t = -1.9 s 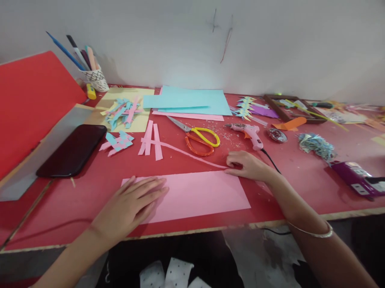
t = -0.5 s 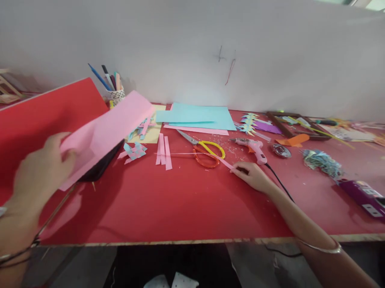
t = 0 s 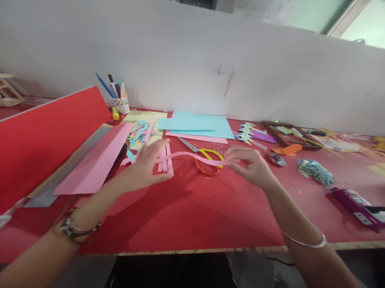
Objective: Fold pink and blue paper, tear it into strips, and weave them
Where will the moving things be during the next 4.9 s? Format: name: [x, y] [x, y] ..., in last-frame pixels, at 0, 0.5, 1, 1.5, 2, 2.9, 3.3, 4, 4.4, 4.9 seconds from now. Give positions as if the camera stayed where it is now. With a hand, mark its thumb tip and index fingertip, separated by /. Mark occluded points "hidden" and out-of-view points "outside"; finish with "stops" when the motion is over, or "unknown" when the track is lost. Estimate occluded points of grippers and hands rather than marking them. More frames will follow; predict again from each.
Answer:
long pink paper strip: [196, 157] [206, 157] [189, 167] [186, 175] [184, 180] [187, 175] [195, 169] [188, 175] stops
left hand: [172, 171]/[168, 141] [172, 164]/[169, 174] [184, 171]/[175, 183] [185, 175]/[180, 185] [186, 177]/[184, 185] [182, 170]/[180, 175] [170, 155]/[171, 163] [185, 172]/[191, 175] stops
right hand: [225, 164]/[224, 169] [243, 143]/[242, 156] [187, 190]/[183, 193] [188, 180]/[187, 186] [187, 181]/[187, 187] [188, 178]/[192, 184] [215, 153]/[213, 160] [188, 173]/[193, 182] [190, 172]/[193, 180] [187, 175]/[194, 182]

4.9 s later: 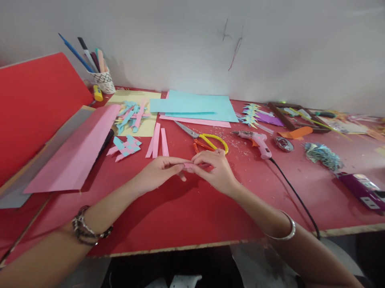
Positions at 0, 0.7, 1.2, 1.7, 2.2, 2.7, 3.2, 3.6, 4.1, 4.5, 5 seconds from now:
long pink paper strip: [189, 166] [189, 166] [189, 167] [188, 166] [187, 157] [186, 150] [191, 166] [189, 163] [184, 151] [184, 145] [186, 143]
left hand: [186, 165]/[194, 164] [187, 168]/[194, 165] [187, 168]/[193, 170] [185, 164]/[189, 168] [178, 154]/[181, 161] [170, 148]/[173, 154] [180, 160]/[182, 166] [177, 156]/[180, 163] [165, 145]/[168, 152] [160, 140]/[163, 148] [160, 139]/[164, 146]
right hand: [187, 166]/[195, 173] [191, 162]/[197, 172] [189, 164]/[197, 172] [189, 163]/[196, 173] [195, 158]/[196, 159] [202, 153]/[202, 161] [193, 161]/[188, 158] [190, 169]/[197, 177] [201, 157]/[199, 166] [205, 148]/[204, 153] [209, 146]/[211, 148]

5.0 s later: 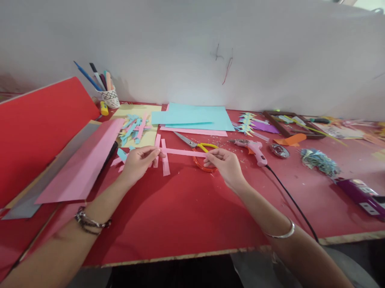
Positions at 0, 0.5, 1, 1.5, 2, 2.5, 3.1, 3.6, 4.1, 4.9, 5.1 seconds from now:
long pink paper strip: [184, 153] [185, 149] [184, 149] [179, 165] [176, 146] [169, 154] [169, 147] [166, 151] [161, 155] stops
narrow blue paper sheet: [182, 118] [182, 118] [182, 118] [182, 118] [182, 118] [181, 115] [205, 100] [194, 183] [189, 193] [186, 193] [185, 194]
left hand: [159, 150]/[163, 156] [158, 148]/[162, 155] [156, 147]/[159, 154] [180, 167]/[188, 168] [169, 156]/[171, 165] [167, 162]/[168, 146] [168, 174]/[175, 168] [178, 221]/[189, 212] [173, 220]/[170, 221] [148, 213]/[150, 207] [140, 214]/[143, 209]
right hand: [205, 155]/[207, 157] [210, 151]/[210, 155] [214, 152]/[212, 156] [181, 155]/[187, 164] [189, 128]/[186, 135] [184, 130]/[183, 127] [229, 114]/[217, 95] [199, 222]/[193, 219] [193, 217]/[194, 219] [209, 206]/[211, 203] [236, 204]/[238, 202]

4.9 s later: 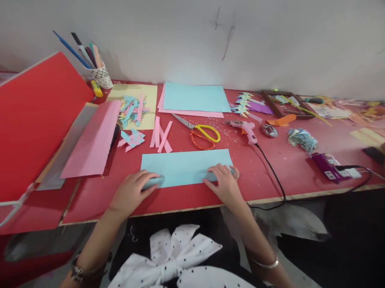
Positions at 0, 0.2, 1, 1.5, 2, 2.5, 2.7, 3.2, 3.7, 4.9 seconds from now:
narrow blue paper sheet: [186, 167] [186, 168] [190, 178] [201, 164] [189, 178] [173, 181] [177, 173] [184, 162] [185, 161] [185, 165]
left hand: [157, 182]/[157, 179] [151, 183]/[152, 180] [126, 191]/[126, 185] [147, 161]/[153, 157] [157, 163]/[158, 170] [120, 163]/[119, 169] [121, 159]/[121, 164] [143, 157]/[146, 153] [163, 178]/[167, 179] [167, 186]/[163, 192]
right hand: [205, 177]/[207, 175] [227, 174]/[229, 173] [252, 148]/[246, 146] [166, 166]/[162, 163] [176, 160]/[177, 167] [230, 154]/[229, 160] [235, 144]/[231, 150] [185, 155]/[187, 161] [189, 174]/[190, 177] [180, 192]/[179, 185]

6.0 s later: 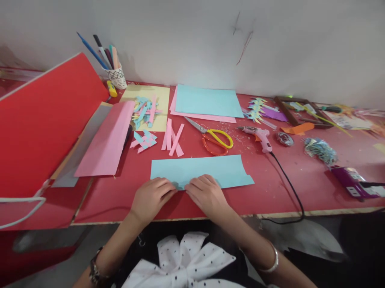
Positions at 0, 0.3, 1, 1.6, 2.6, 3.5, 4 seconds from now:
left hand: [177, 188]/[174, 193] [169, 188]/[165, 193] [167, 184]/[156, 193] [163, 184]/[161, 190] [161, 186]/[155, 191] [159, 184]/[152, 191] [148, 187]/[155, 184]
right hand: [189, 187]/[189, 193] [184, 185]/[185, 192] [183, 182]/[184, 192] [174, 184]/[177, 192] [178, 183]/[182, 190] [190, 181]/[192, 189] [190, 181]/[192, 189]

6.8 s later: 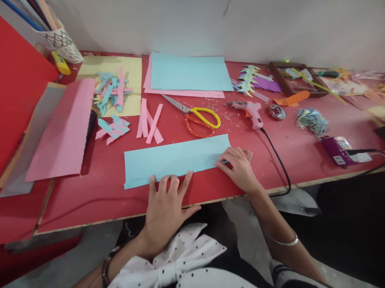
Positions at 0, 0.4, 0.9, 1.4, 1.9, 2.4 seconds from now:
narrow blue paper sheet: [179, 159] [179, 160] [179, 160] [180, 159] [182, 155] [184, 191]
left hand: [193, 202]/[190, 172] [178, 204]/[170, 176] [153, 210]/[143, 182] [140, 208]/[136, 185] [153, 179]/[157, 174] [162, 174]/[145, 185]
right hand: [217, 159]/[219, 165] [223, 157]/[227, 162] [228, 156]/[231, 161] [216, 168]/[206, 163] [190, 164]/[186, 168] [178, 166]/[180, 173]

